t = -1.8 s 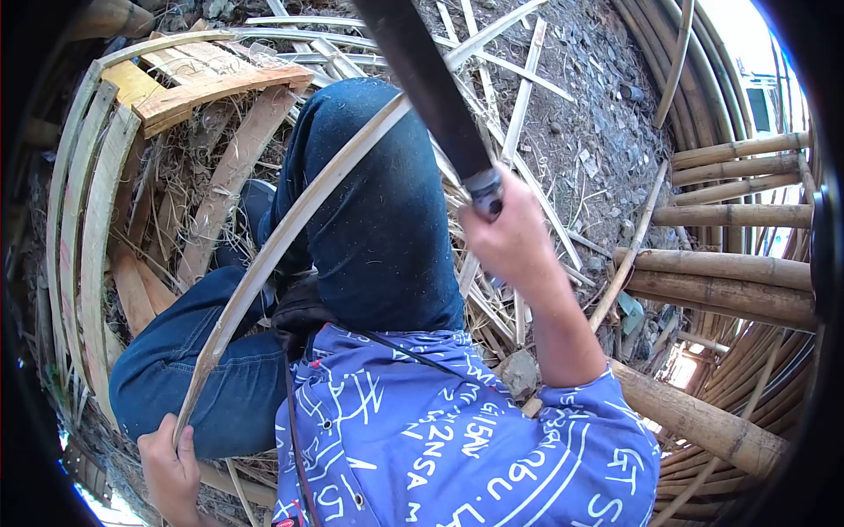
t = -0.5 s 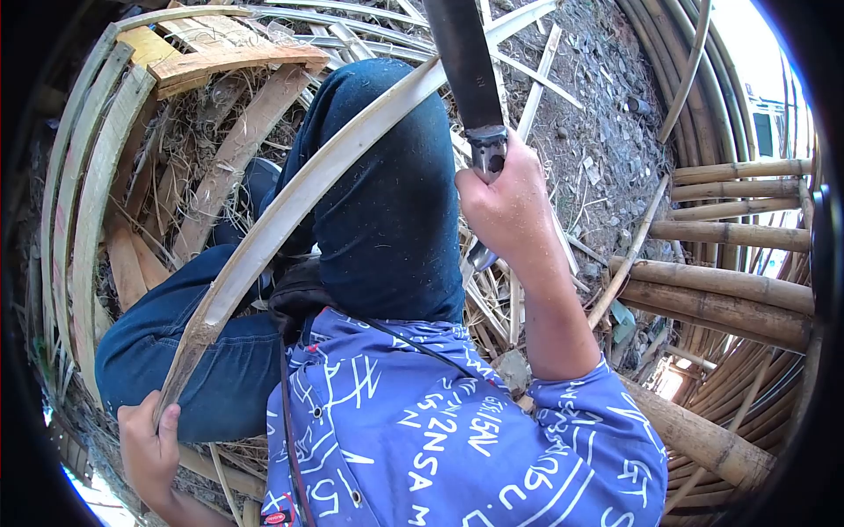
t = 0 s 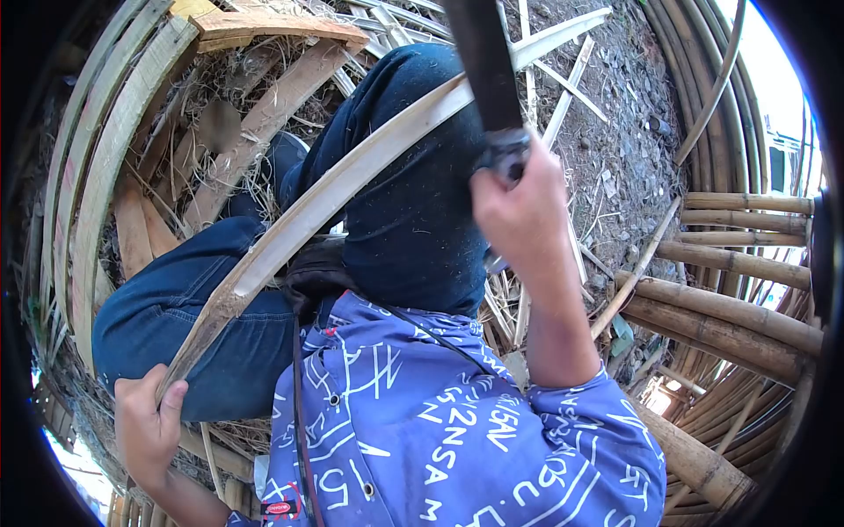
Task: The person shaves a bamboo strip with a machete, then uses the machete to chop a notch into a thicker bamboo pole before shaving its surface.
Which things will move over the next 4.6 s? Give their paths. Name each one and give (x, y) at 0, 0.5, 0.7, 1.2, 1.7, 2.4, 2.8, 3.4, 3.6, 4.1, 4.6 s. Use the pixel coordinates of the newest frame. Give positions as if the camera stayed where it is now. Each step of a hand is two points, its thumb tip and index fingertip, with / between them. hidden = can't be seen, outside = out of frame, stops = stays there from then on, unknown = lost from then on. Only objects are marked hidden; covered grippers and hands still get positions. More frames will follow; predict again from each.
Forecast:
machete with dark blade: (487, 63) (397, 62) (517, 40) (602, 43) (573, 53) (606, 33) (591, 27) (511, 44) (566, 43) (576, 35) (543, 40)
long split bamboo strip: (330, 195) (325, 191) (338, 176) (334, 177) (332, 172) (340, 183) (335, 199) (332, 188) (326, 193) (327, 191) (325, 201)
left hand: (181, 377)/(169, 395) (179, 378)/(167, 386) (176, 391)/(166, 400) (168, 403)/(162, 405) (170, 398)/(162, 410) (172, 394)/(165, 409) stops
right hand: (488, 171)/(490, 151) (476, 196)/(478, 157) (548, 145)/(556, 127) (595, 119)/(595, 116) (591, 150)/(587, 145) (599, 112)/(600, 110) (584, 112)/(586, 109) (527, 153)/(527, 138) (563, 127)/(565, 122) (565, 128)/(566, 120) (547, 145)/(548, 137)

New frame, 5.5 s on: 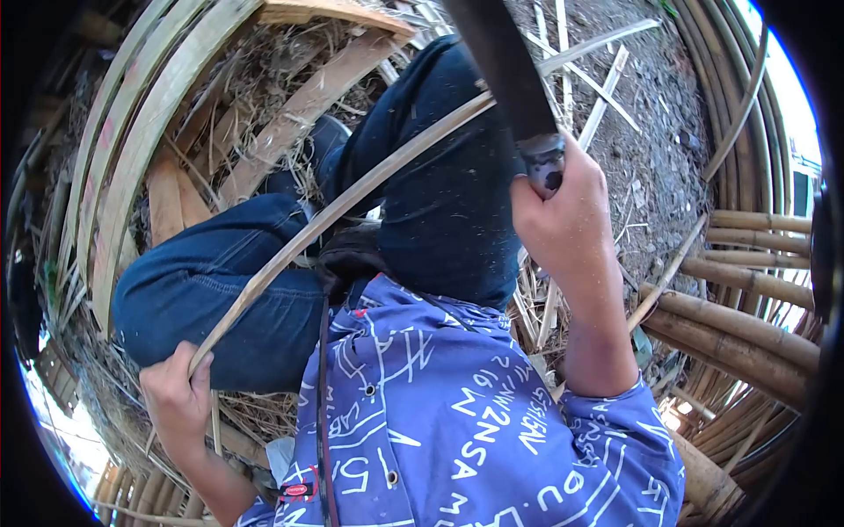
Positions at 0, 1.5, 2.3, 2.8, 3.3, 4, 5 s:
machete with dark blade: (502, 63) (256, 184) (637, 56) (628, 73) (637, 60) (625, 63) (614, 63)
long split bamboo strip: (346, 202) (357, 170) (364, 173) (357, 150) (361, 163) (351, 161) (349, 163)
left hand: (204, 345)/(189, 362) (214, 353)/(201, 370) (169, 382)/(164, 395) (166, 377)/(161, 392) stops
right hand: (520, 176)/(522, 150) (411, 277)/(417, 241) (624, 138)/(624, 125) (627, 159)/(625, 148) (622, 137)/(622, 131) (631, 144)/(629, 141) (624, 142)/(624, 139)

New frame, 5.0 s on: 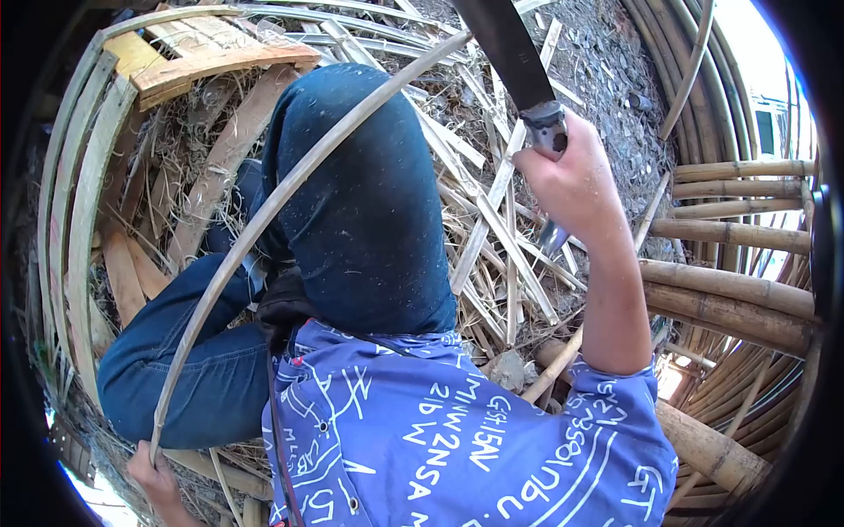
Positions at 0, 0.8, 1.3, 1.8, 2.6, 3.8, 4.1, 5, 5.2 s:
machete with dark blade: (508, 47) (538, 28) (542, 27) (478, 43) (533, 30) (492, 47) (462, 72) (227, 170) (290, 135)
long split bamboo strip: (270, 208) (264, 209) (263, 189) (250, 181) (251, 214) (271, 215) (268, 218) (265, 251) (267, 253)
left hand: (152, 443)/(152, 455) (152, 441)/(152, 454) (152, 439)/(152, 451) (147, 436)/(148, 450) (152, 436)/(150, 445) (168, 437)/(145, 426) (160, 431)/(136, 420) (160, 427)/(149, 434) (164, 428)/(154, 437)
right hand: (532, 141)/(535, 135) (533, 117)/(536, 115) (545, 101)/(552, 102) (502, 140)/(502, 129) (532, 113)/(537, 112) (505, 156)/(507, 129) (493, 183)/(498, 152) (368, 275)/(361, 248) (391, 238)/(397, 214)

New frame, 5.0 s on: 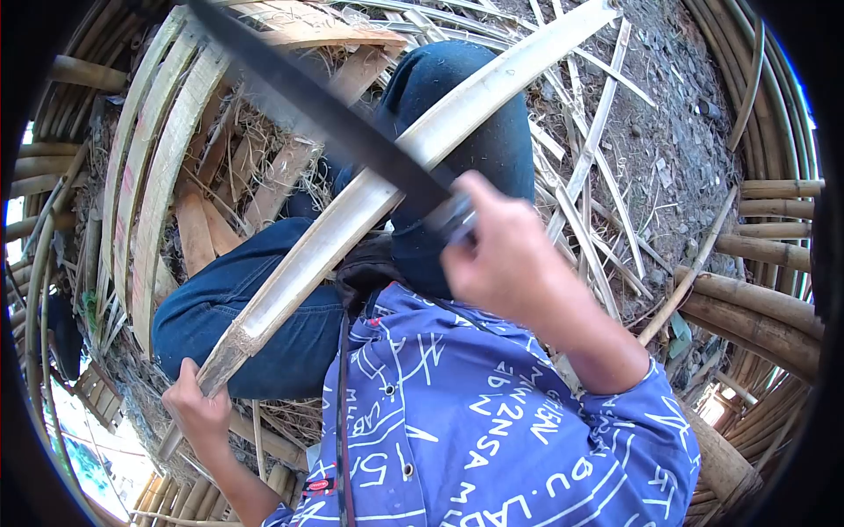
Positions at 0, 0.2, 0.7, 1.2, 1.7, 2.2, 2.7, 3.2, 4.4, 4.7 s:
machete with dark blade: (336, 121) (400, 96) (302, 139) (509, 85) (477, 104) (471, 122) (513, 102) (460, 125) (394, 151) (402, 154)
long split bamboo strip: (353, 213) (355, 216) (341, 229) (338, 218) (323, 208) (315, 212) (312, 207) (314, 207) (302, 227) (300, 222)
left hand: (213, 372)/(198, 378) (216, 374)/(202, 381) (216, 377)/(202, 379) (213, 368)/(199, 370) (210, 359)/(197, 364) (208, 358)/(197, 364) (211, 354)/(199, 358) (212, 354)/(199, 358) (219, 351)/(207, 360) (221, 346)/(210, 357)
right hand: (465, 232)/(460, 206) (490, 198)/(497, 177) (437, 242)/(433, 208) (524, 192)/(526, 157) (494, 214)/(499, 187) (494, 237)/(497, 206) (522, 208)/(520, 186) (504, 222)/(498, 195) (441, 250)/(444, 220) (440, 250)/(445, 211)

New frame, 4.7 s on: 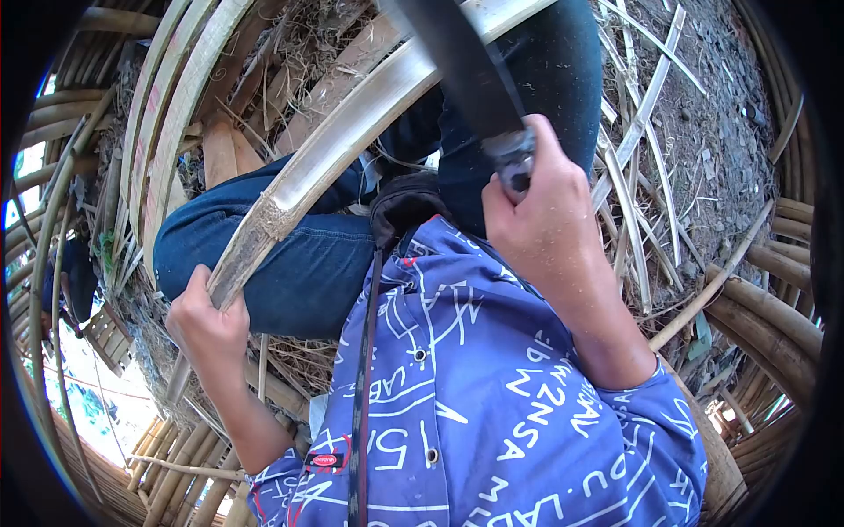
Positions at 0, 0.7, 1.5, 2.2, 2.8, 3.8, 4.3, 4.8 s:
machete with dark blade: (467, 63) (493, 51) (466, 55) (381, 75) (403, 85) (419, 66) outside outside
long split bamboo strip: (336, 141) (338, 148) (335, 155) (330, 144) (327, 130) (349, 105) (447, 82) (402, 94)
left hand: (229, 275)/(214, 287) (234, 271)/(217, 294) (238, 270)/(221, 293) (236, 265)/(220, 285) (242, 250)/(218, 275) (249, 223)/(219, 254) (375, 121)/(292, 91) (389, 125)/(313, 88)
right hand: (502, 175)/(510, 133) (519, 153)/(529, 111) (485, 157)/(496, 129) (458, 169)/(454, 139) (463, 168)/(457, 135) (472, 200)/(468, 158) (616, 164)/(629, 135) (586, 119)/(593, 118)

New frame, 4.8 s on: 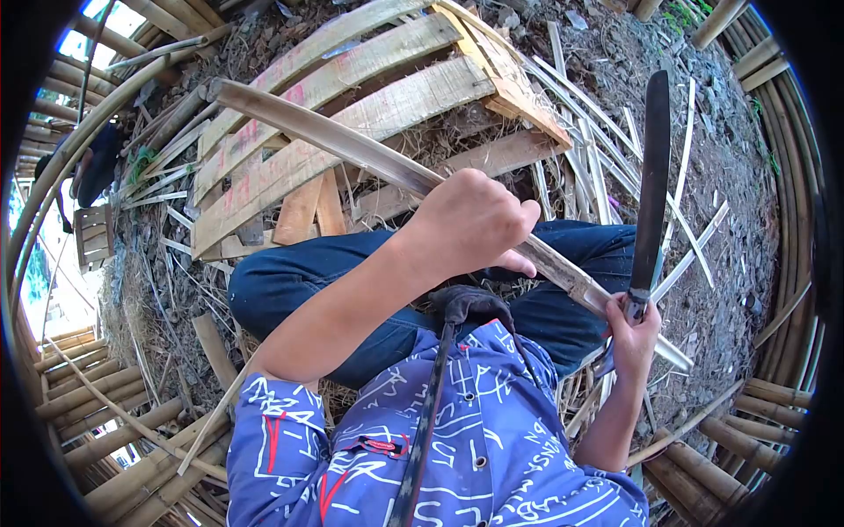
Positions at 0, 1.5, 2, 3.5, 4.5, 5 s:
machete with dark blade: (653, 204) (636, 184) (677, 202) (745, 199) (709, 259) (667, 313)
long split bamboo strip: (527, 245) (500, 212) (489, 203) (618, 94) (638, 169) hidden
thin bamboo strip: hidden hidden hidden (203, 286) (273, 295) (245, 342)
left hand: (524, 266)/(500, 223) (375, 259)/(314, 248) (346, 263)/(291, 257) (171, 290)/(172, 293) (277, 301)/(277, 305) (248, 344)/(263, 351)
right hand: (611, 297)/(615, 297) (644, 289)/(664, 288) (675, 299)/(681, 298) (707, 276)/(711, 283) (678, 306)/(685, 321) (640, 331)/(646, 347)

